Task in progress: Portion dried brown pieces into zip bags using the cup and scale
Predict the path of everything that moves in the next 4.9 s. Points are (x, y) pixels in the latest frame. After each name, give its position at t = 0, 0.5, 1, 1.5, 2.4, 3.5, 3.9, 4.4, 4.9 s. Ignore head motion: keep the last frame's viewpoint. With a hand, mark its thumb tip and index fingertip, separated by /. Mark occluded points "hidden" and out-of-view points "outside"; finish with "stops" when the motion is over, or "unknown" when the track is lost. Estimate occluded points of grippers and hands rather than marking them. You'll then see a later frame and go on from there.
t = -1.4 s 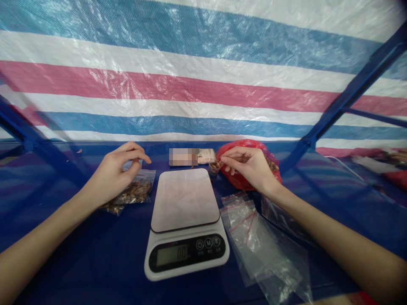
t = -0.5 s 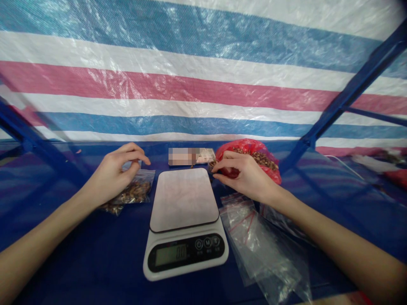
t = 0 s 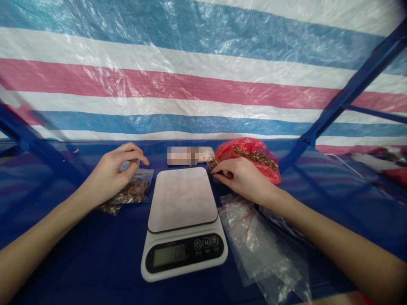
left hand: (139, 162)/(148, 167) (139, 161)/(149, 167) (136, 161)/(148, 167) (136, 161)/(147, 168) (128, 140)/(147, 145) (137, 148)/(139, 154) (142, 157)/(142, 164) (144, 157)/(144, 166) (145, 159)/(145, 167)
right hand: (216, 176)/(211, 177) (219, 159)/(218, 166) (214, 179)/(219, 179) (217, 172)/(215, 173) (213, 168)/(213, 165) (209, 161)/(213, 164) (195, 162)/(189, 170) (211, 148)/(211, 149) (238, 142)/(233, 144)

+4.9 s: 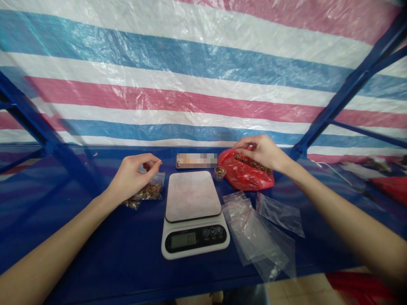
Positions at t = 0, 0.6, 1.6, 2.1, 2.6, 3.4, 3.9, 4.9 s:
left hand: (161, 163)/(159, 169) (161, 163)/(160, 169) (155, 162)/(153, 168) (157, 163)/(154, 169) (157, 164)/(155, 169) (156, 161)/(154, 166) stops
right hand: (237, 150)/(233, 152) (244, 162)/(241, 166) (245, 160)/(240, 163) (242, 159)/(240, 161) (244, 159)/(242, 161) (242, 153)/(239, 155) (216, 159)/(215, 160) (219, 163)/(217, 167)

